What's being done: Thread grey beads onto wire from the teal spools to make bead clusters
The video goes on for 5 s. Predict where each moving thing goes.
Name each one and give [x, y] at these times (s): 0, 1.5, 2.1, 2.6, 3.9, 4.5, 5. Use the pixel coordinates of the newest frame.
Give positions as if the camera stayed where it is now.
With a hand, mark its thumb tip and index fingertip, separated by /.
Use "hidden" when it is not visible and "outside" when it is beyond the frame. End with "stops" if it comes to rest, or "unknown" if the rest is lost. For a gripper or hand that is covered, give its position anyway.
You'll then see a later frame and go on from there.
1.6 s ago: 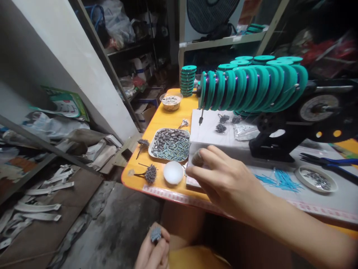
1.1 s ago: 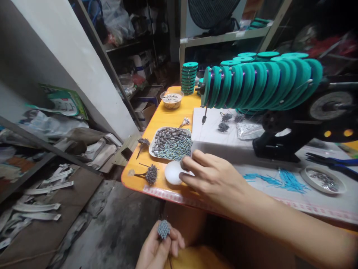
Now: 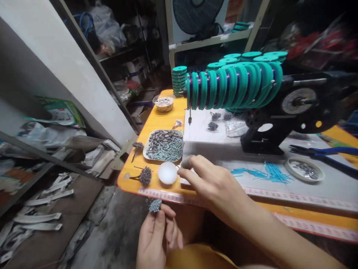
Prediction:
blue-grey bead cluster: [155, 205] [180, 211] [180, 211] [163, 208] [148, 207] [174, 220] [162, 213]
thin beading wire: hidden hidden hidden [192, 212] [202, 223] hidden hidden
left hand: [164, 211]/[168, 216] [185, 219]/[172, 199] [189, 213]/[180, 202] [174, 214]/[173, 225] [161, 208]/[160, 219] [185, 224]/[186, 215] [172, 218]/[172, 229]
right hand: [187, 177]/[182, 175] [191, 211]/[184, 217] [188, 212]/[183, 219] [207, 212]/[197, 210] [215, 219]/[212, 226] [189, 213]/[179, 216] [204, 216]/[190, 213]

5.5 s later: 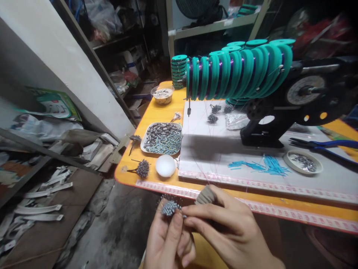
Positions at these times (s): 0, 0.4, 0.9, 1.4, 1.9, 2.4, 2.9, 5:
blue-grey bead cluster: [169, 208] [146, 208] [141, 128] [159, 139] [154, 134] [157, 186] [155, 190] hidden
thin beading wire: [181, 211] [181, 223] [184, 220] [186, 207] [187, 199] [188, 191] [189, 193] hidden
left hand: [184, 212]/[178, 200] [156, 206]/[154, 215] [148, 134]/[143, 140] [164, 141]/[154, 145] [169, 148]/[160, 148] [185, 190]/[175, 190] [188, 195]/[173, 193] unknown
right hand: [194, 214]/[182, 211] [202, 217]/[196, 223] [203, 214]/[194, 220] [201, 209]/[189, 208] [203, 203]/[198, 207] [193, 197]/[197, 209] [190, 197]/[196, 208] [193, 208]/[183, 210]

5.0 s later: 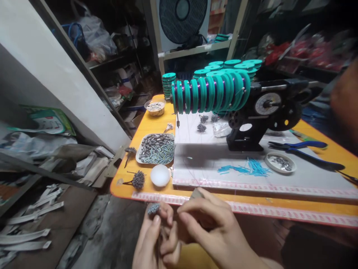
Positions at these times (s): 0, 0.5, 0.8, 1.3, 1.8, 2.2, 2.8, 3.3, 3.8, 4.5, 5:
blue-grey bead cluster: hidden [167, 207] [153, 209] [154, 218] [161, 225] [143, 211] [153, 216] [159, 208] [172, 216] stops
right hand: [186, 214]/[177, 217] [178, 212]/[169, 215] [188, 212]/[179, 214] [185, 216]/[175, 217] [181, 220]/[172, 220] [194, 215]/[193, 218] [186, 207]/[173, 209] [188, 206]/[178, 210] [179, 208]/[172, 218] [178, 211]/[176, 219] [178, 212]/[175, 212]

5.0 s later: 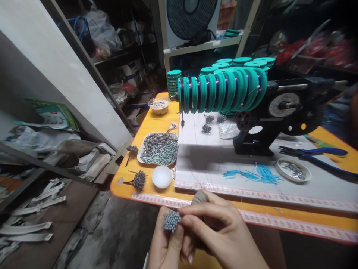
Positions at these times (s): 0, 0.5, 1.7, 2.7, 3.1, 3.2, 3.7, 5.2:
blue-grey bead cluster: [171, 221] hidden [159, 214] [175, 220] [161, 219] [162, 220] [170, 222] [175, 224]
thin beading wire: hidden hidden [182, 228] [183, 220] [183, 217] [184, 219] hidden hidden
right hand: [181, 218]/[177, 216] [184, 220]/[179, 223] [194, 224]/[189, 228] [182, 220]/[175, 226] [197, 217]/[187, 217] [198, 217]/[188, 218] [194, 223]/[183, 221] [187, 219]/[178, 224]

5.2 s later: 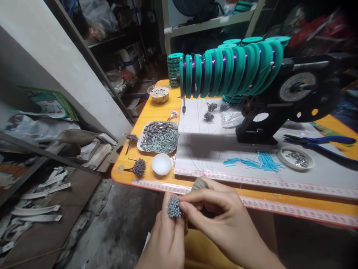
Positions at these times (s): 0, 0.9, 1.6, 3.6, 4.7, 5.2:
blue-grey bead cluster: [174, 208] [156, 219] [165, 231] [159, 212] hidden [95, 211]
left hand: [184, 209]/[170, 192] [167, 211]/[164, 215] [170, 224]/[172, 215] [171, 218]/[173, 222] unknown
right hand: [186, 202]/[177, 207] [194, 204]/[184, 208] [195, 206]/[185, 213] [201, 212]/[184, 211] [173, 162]/[149, 157] unknown

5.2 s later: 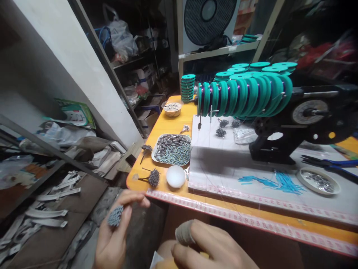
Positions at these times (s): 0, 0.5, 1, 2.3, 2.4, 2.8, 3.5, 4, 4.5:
blue-grey bead cluster: [115, 217] [135, 183] [143, 221] hidden hidden [157, 223] [136, 184] [167, 146] hidden
large dark grey bead cluster: [153, 178] [154, 178] [165, 208] hidden hidden [173, 216] [146, 178] [153, 176] [153, 176]
left hand: [130, 210]/[138, 204] [151, 182]/[149, 174] [176, 207]/[165, 204] unknown

